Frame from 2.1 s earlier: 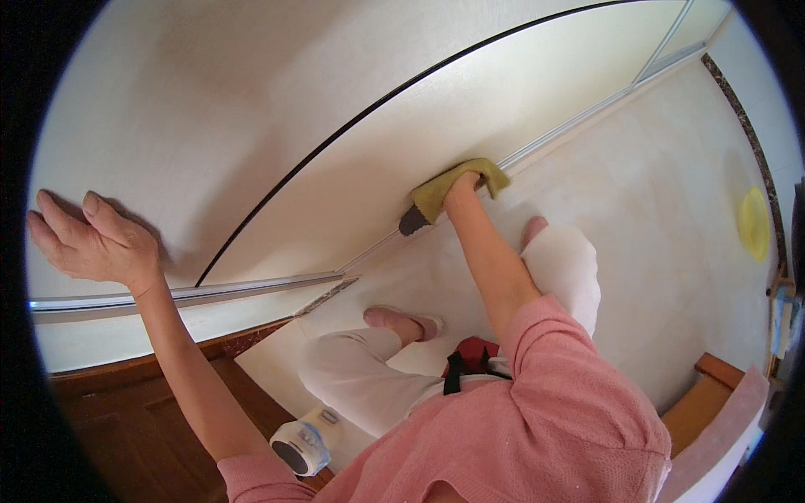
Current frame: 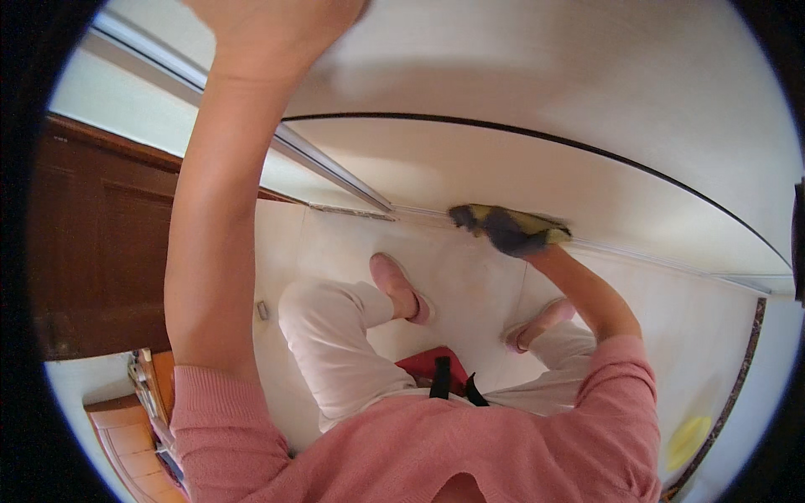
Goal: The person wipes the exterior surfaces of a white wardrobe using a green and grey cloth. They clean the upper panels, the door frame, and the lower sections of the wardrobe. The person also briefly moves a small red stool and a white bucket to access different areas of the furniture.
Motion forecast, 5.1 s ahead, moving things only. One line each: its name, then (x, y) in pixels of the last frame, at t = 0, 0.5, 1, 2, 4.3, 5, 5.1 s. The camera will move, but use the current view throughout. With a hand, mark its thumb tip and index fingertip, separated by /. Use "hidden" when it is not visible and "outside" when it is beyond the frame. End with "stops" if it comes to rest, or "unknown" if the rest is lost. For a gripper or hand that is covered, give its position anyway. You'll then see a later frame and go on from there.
green and grey cloth: (508, 229) (378, 177) (549, 225) hidden (795, 264) hidden (787, 259)
right hand: (447, 203)/(438, 174) (352, 157)/(339, 138) (511, 208)/(512, 177) unknown

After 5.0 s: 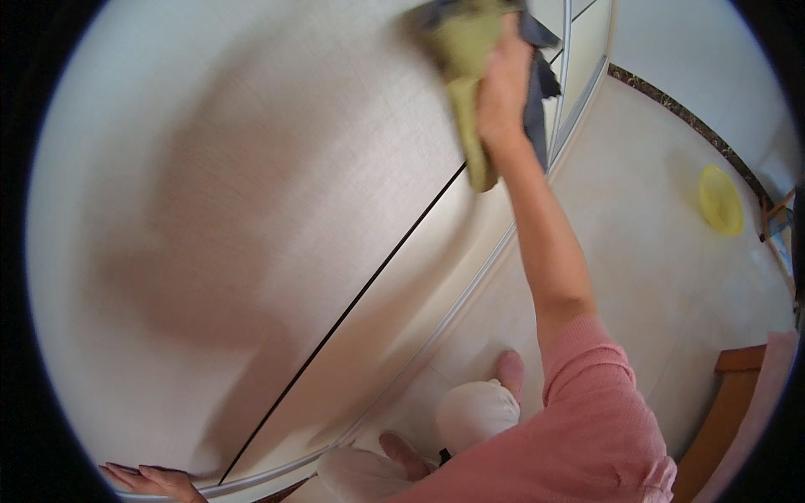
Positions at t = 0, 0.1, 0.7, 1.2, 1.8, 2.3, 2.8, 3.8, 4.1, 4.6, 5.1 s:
green and grey cloth: (478, 69) (534, 101) (488, 188) (69, 323) hidden hidden hidden (236, 453) (115, 380) (140, 457) (90, 418)
right hand: (480, 53)/(499, 8) (535, 74)/(548, 55) (491, 181)/(488, 179) (113, 405)/(70, 385) unknown

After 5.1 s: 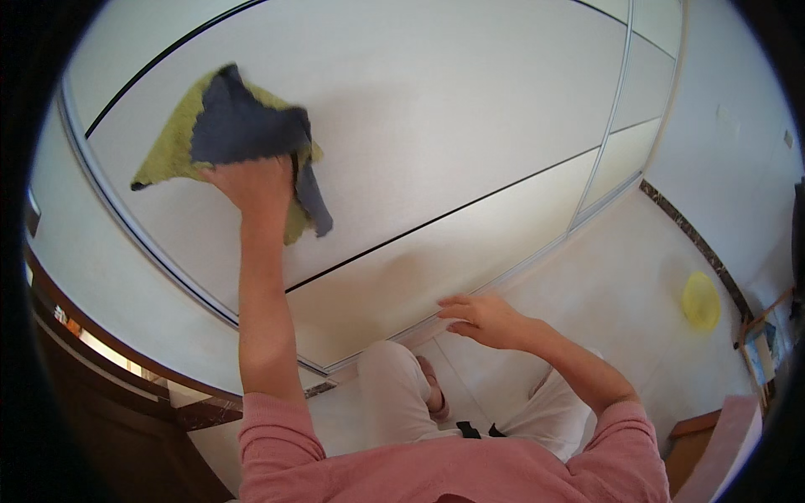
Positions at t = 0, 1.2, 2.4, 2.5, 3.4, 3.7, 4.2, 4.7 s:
green and grey cloth: (237, 136) (531, 121) (584, 59) (590, 80) (550, 175) (567, 197) (548, 225) (513, 211)
left hand: (274, 124)/(249, 103) (525, 126)/(536, 105) (602, 35)/(609, 16) (610, 61)/(616, 41) (548, 180)/(557, 166) (563, 199)/(576, 191) (540, 232)/(549, 229) (507, 212)/(515, 208)
right hand: (453, 329)/(444, 317) (517, 337)/(524, 329) (516, 319)/(522, 307) (515, 319)/(521, 306) (535, 328)/(538, 314) (553, 322)/(553, 316) (568, 293)/(567, 287) (580, 254)/(582, 250)

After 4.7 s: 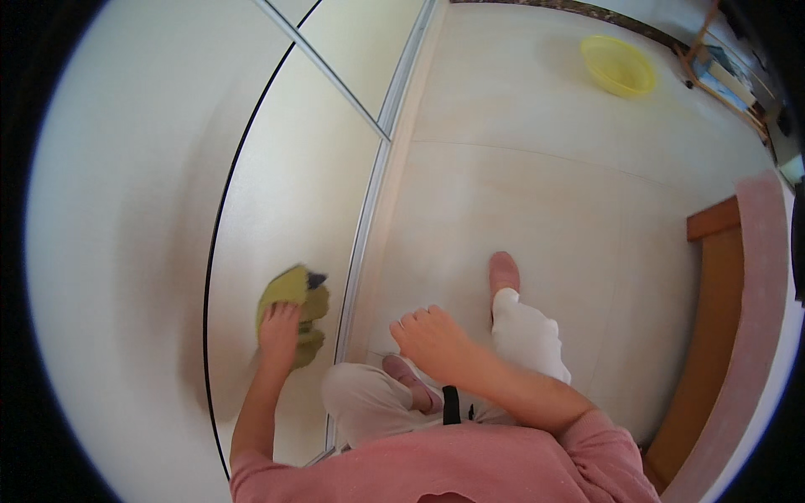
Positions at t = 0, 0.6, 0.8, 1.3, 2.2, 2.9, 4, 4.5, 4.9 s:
green and grey cloth: (297, 308) (255, 180) (294, 113) (326, 206) (278, 141) (353, 185) (224, 211) (271, 287) (244, 462)
left hand: (293, 322)/(294, 302) (263, 193)/(255, 142) (299, 121)/(299, 79) (326, 220)/(333, 194) (273, 135)/(280, 99) (355, 209)/(363, 191) (219, 220)/(223, 180) (269, 303)/(275, 271) (253, 471)/(244, 455)
right hand: (406, 343)/(405, 333) (415, 360)/(407, 346) (424, 363)/(413, 344) (423, 370)/(416, 357) (415, 404)/(407, 378) (424, 398)/(413, 363) (421, 397)/(419, 391) (411, 390)/(406, 382) (415, 390)/(417, 368)

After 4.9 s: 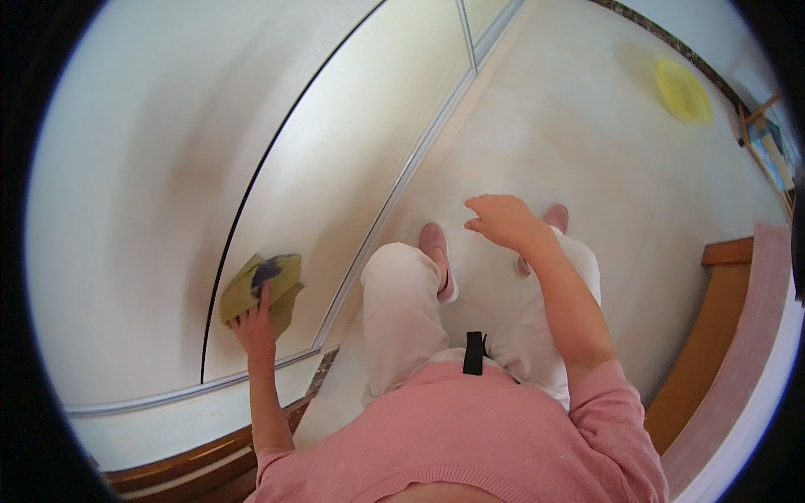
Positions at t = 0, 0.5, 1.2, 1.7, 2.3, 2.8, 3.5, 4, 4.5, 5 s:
green and grey cloth: (262, 289) (319, 112) (365, 198) (353, 238) (444, 105) (422, 167) (416, 180) (384, 257) (385, 290) (365, 349)
left hand: (264, 304)/(267, 279) (314, 123)/(329, 85) (362, 215)/(373, 198) (353, 259)/(363, 245) (443, 108)/(455, 102) (420, 177)/(424, 174) (412, 193)/(418, 189) (386, 268)/(388, 265) (383, 297)/(386, 293) (353, 342)/(357, 341)
right hand: (470, 226)/(475, 212) (471, 249)/(476, 235) (463, 237)/(468, 223) (549, 212)/(547, 200) (521, 255)/(520, 251) (522, 258)/(520, 254) (522, 255)/(519, 250) (564, 237)/(559, 233) (564, 270)/(563, 257) (552, 266)/(552, 252)

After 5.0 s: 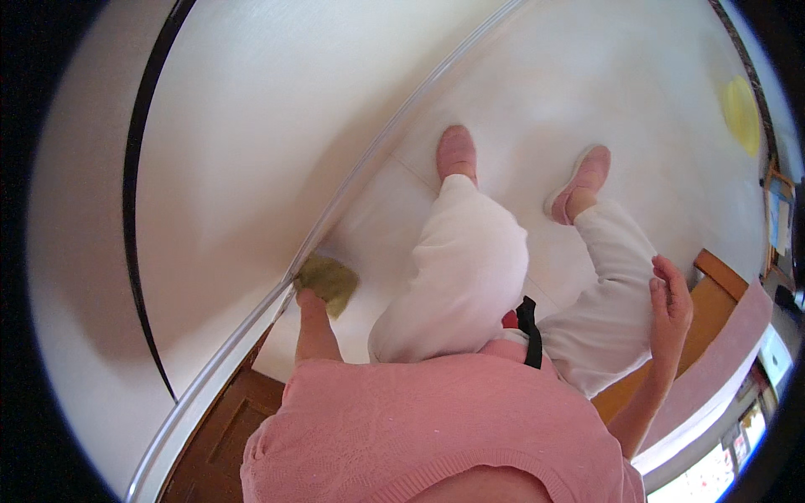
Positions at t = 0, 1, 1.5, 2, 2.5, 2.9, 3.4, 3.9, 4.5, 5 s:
green and grey cloth: (326, 282) (531, 88) (623, 247) (618, 175) hidden hidden hidden hidden hidden hidden
left hand: (311, 274)/(314, 270) (542, 79)/(525, 38) (638, 230)/(640, 211) (590, 166)/(580, 153) (766, 387)/(771, 370) (716, 317)/(704, 295) unknown
right hand: (656, 283)/(658, 261) (637, 288)/(647, 261) (617, 249)/(616, 229) (642, 218)/(632, 213) unknown

